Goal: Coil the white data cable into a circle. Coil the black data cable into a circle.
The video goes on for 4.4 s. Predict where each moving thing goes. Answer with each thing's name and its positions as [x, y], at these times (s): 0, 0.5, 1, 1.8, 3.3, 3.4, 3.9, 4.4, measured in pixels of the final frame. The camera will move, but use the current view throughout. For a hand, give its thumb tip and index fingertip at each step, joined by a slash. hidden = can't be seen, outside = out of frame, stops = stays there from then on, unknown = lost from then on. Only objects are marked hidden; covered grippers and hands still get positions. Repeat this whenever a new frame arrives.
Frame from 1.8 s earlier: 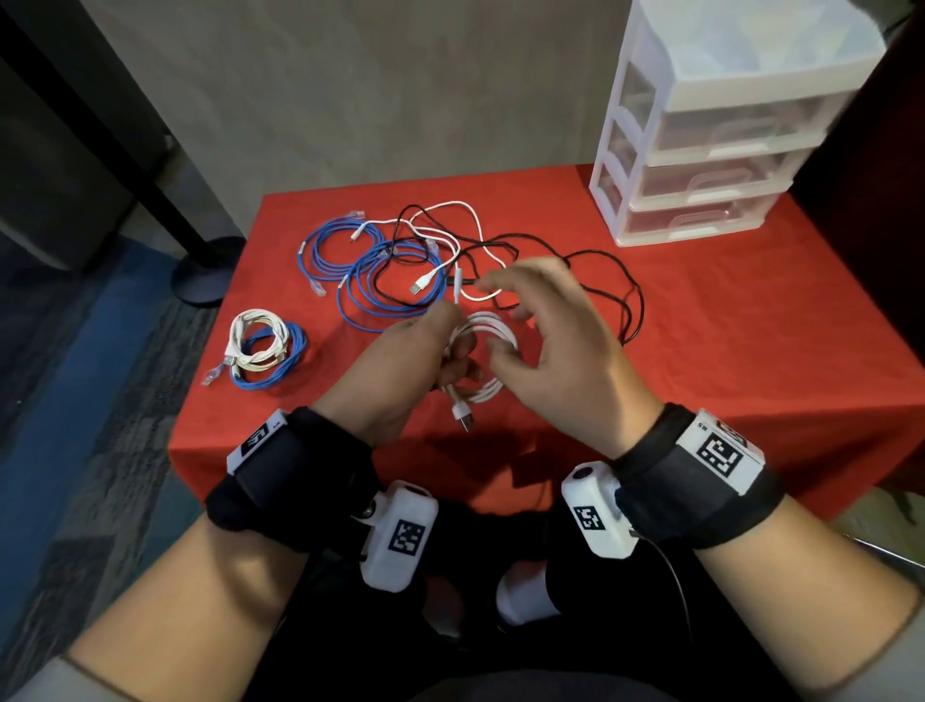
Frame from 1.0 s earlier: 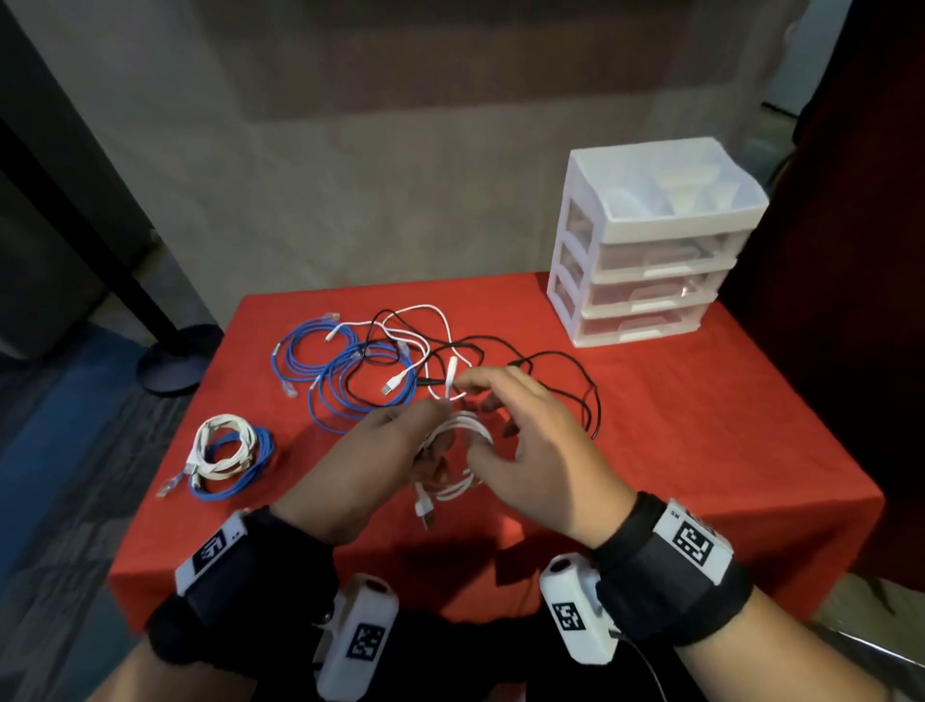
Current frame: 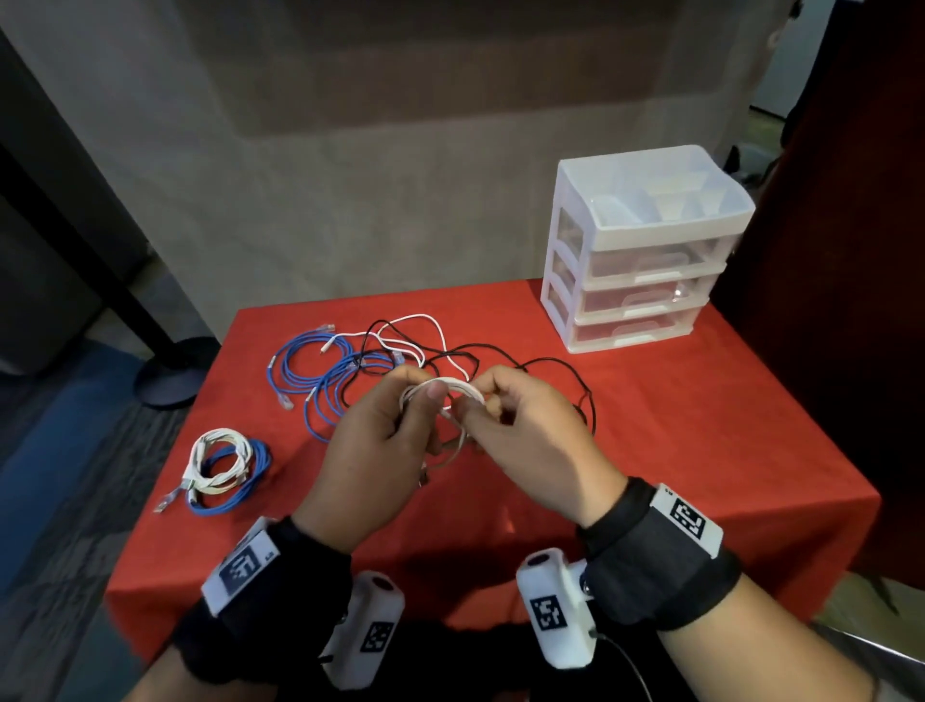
white USB cable: [442, 412] [431, 434] [431, 457] [442, 470] [413, 472] [413, 471] [250, 428] [232, 445]
black data cable: [564, 385] [564, 385] [564, 385] [564, 385] [564, 385] [564, 385] [564, 385] [546, 396]
left hand: [443, 381]/[448, 404] [431, 395]/[427, 412] [420, 399]/[435, 416] [423, 410]/[445, 437] [400, 437]/[422, 440] [395, 451]/[408, 447] [249, 415]/[239, 412] [245, 467]/[246, 458]
right hand: [460, 402]/[470, 416] [452, 411]/[452, 425] [458, 417]/[443, 417] [476, 396]/[474, 404] [423, 423]/[425, 433] [427, 426]/[428, 429] [447, 455]/[445, 455] [473, 446]/[474, 456]

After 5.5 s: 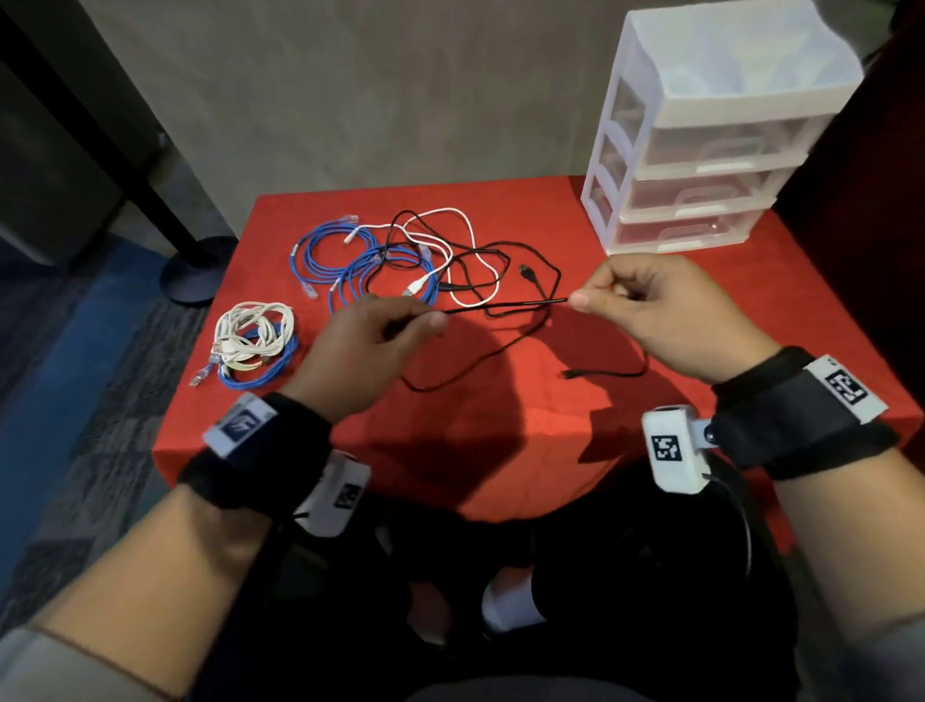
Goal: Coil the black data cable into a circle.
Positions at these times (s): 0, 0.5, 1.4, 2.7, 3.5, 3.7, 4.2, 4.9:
black data cable: [520, 321] [503, 347] [466, 357] [462, 350] [480, 363] [487, 367] [461, 367] [408, 305]
left hand: [443, 315]/[438, 335] [393, 316]/[397, 337] [443, 284]/[449, 316] [445, 303]/[458, 327] [462, 331]/[468, 333] [455, 345]/[455, 338] [449, 314]/[457, 332] [381, 248]/[407, 258]
right hand: [570, 296]/[588, 309] [599, 275]/[597, 264] [482, 286]/[478, 308] [465, 352]/[473, 357] [478, 320]/[493, 319] [468, 332]/[487, 330] [470, 326]/[477, 327] [464, 357]/[441, 362]

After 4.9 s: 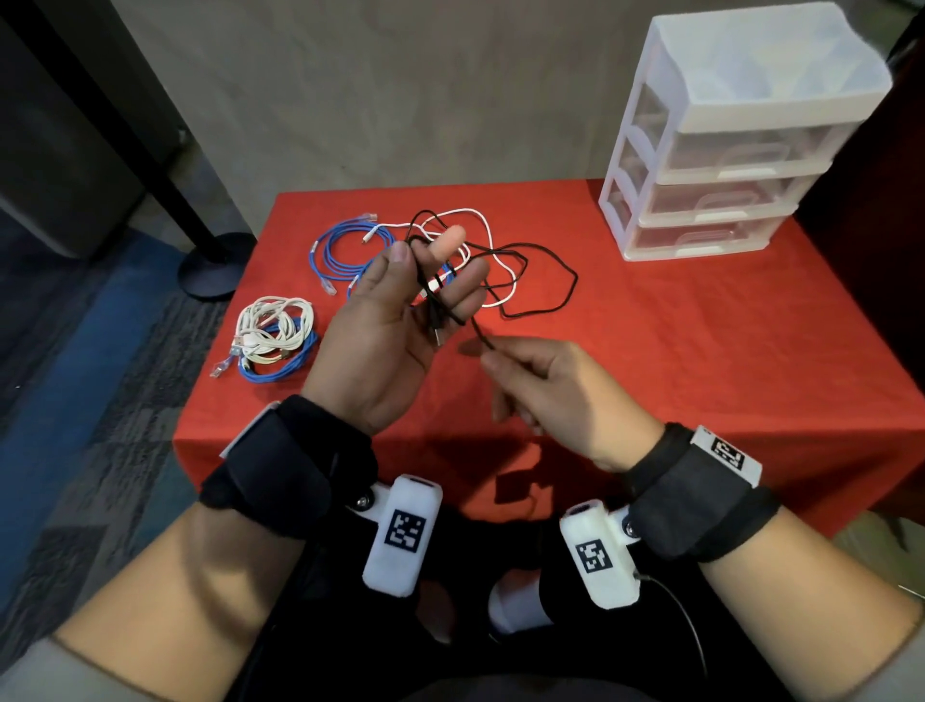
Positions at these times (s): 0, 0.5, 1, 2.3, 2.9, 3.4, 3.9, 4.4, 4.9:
black data cable: [438, 301] [492, 334] [464, 323] [484, 384] [485, 364] [480, 350] [488, 339] [470, 345] [486, 340]
left hand: [407, 245]/[434, 255] [480, 314]/[495, 356] [429, 275]/[443, 298] [476, 317]/[490, 371] [466, 325]/[476, 352] [454, 313]/[463, 332] [456, 312]/[455, 343] [452, 314]/[453, 341] [456, 306]/[479, 334]
right hand: [485, 355]/[462, 359] [497, 330]/[532, 326] [530, 320]/[515, 330] [494, 348]/[491, 339] [506, 335]/[497, 332] [513, 357]/[496, 350] [476, 367]/[476, 362] [522, 319]/[517, 336] [504, 326]/[501, 314]

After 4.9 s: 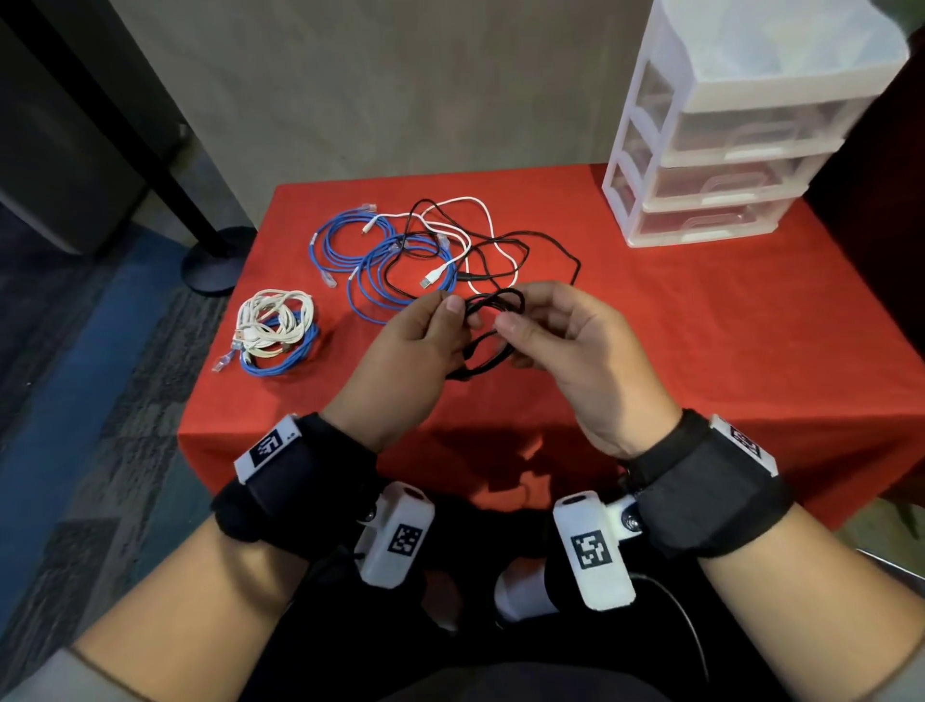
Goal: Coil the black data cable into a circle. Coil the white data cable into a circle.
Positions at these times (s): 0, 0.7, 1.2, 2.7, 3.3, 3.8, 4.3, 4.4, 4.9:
black data cable: [486, 330] [474, 312] [511, 321] [510, 329] [419, 334] [271, 286] [334, 359] stops
black data cable: [487, 253] [487, 253] [487, 253] [487, 253] [487, 253] [487, 253] [486, 267] [492, 270] [504, 284]
white USB cable: [460, 239] [460, 239] [460, 239] [460, 239] [460, 239] [460, 239] [460, 239] [460, 239] [483, 269]
left hand: [454, 296]/[478, 324] [434, 265]/[462, 291] [490, 295]/[506, 315] [477, 310]/[492, 311] [393, 326]/[403, 320] [262, 274]/[270, 277] [313, 329]/[304, 329] [319, 321]/[315, 323] [492, 312]/[504, 273]
right hand: [503, 315]/[500, 303] [526, 328]/[521, 325] [524, 319]/[507, 326] [529, 326]/[520, 305] [513, 335]/[503, 332] [503, 325]/[506, 311] [517, 342]/[516, 325] [519, 340]/[521, 342] [541, 244]/[539, 262]

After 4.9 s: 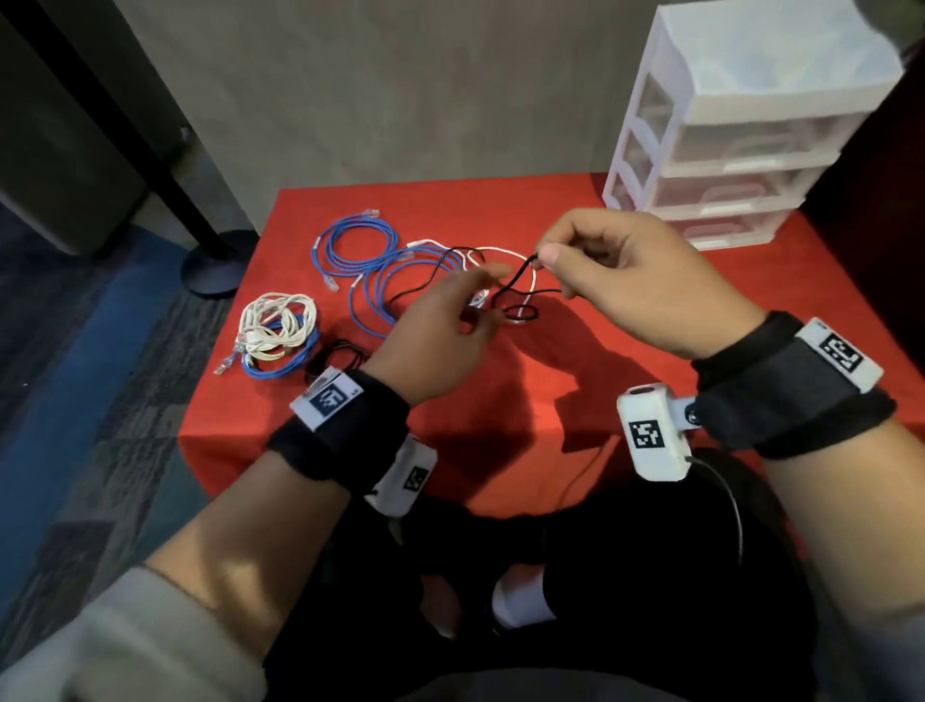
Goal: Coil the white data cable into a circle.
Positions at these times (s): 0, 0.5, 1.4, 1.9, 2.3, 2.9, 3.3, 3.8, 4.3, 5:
black data cable: [509, 290] [612, 236] [593, 326] [593, 326] [593, 326] [591, 327] [561, 258] [521, 243] stops
white USB cable: [486, 275] [462, 261] [453, 252] [426, 247] [434, 283] [449, 303] [449, 300] [509, 249] [536, 260] [562, 229]
left hand: [495, 317]/[507, 279] [421, 276]/[420, 299] [395, 159]/[436, 164] [346, 143]/[398, 152] [373, 184]/[418, 195] [398, 206]/[440, 221] [397, 199]/[442, 216] [482, 285]/[516, 313] [501, 291]/[511, 317] [412, 253]/[424, 267]
right hand: [545, 251]/[543, 269] [754, 154]/[741, 163] [583, 292]/[603, 242] [701, 284]/[724, 242] [684, 306]/[700, 274] [607, 385]/[603, 365] [564, 291]/[561, 268] [607, 210]/[596, 233] [561, 291]/[554, 211] [675, 215]/[665, 208]

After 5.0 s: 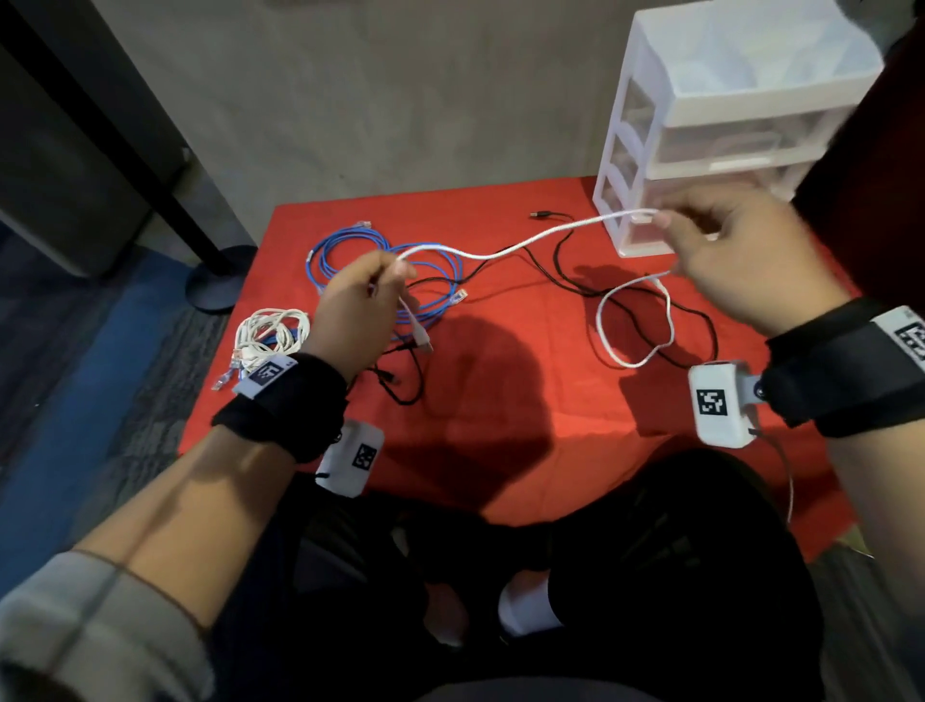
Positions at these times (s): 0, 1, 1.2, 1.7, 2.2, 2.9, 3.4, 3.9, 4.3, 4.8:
white USB cable: [549, 234] [471, 348] [516, 302] [524, 348] [512, 353] [505, 365] [443, 335] [490, 328] [442, 327] [503, 341]
left hand: [398, 265]/[412, 278] [435, 250]/[446, 273] [475, 289]/[504, 307] [498, 340]/[511, 326] [483, 320]/[473, 335] [481, 321]/[492, 341] [398, 263]/[423, 271] [467, 321]/[494, 352] [420, 265]/[440, 274] [481, 336]/[504, 371]
right hand: [656, 218]/[646, 212] [493, 362]/[509, 372] [500, 300]/[512, 281] [510, 301]/[516, 307] [494, 299]/[503, 308] [499, 311]/[502, 316] [472, 396]/[478, 422] [505, 300]/[530, 311] [472, 392]/[478, 408] [506, 325]/[522, 329]

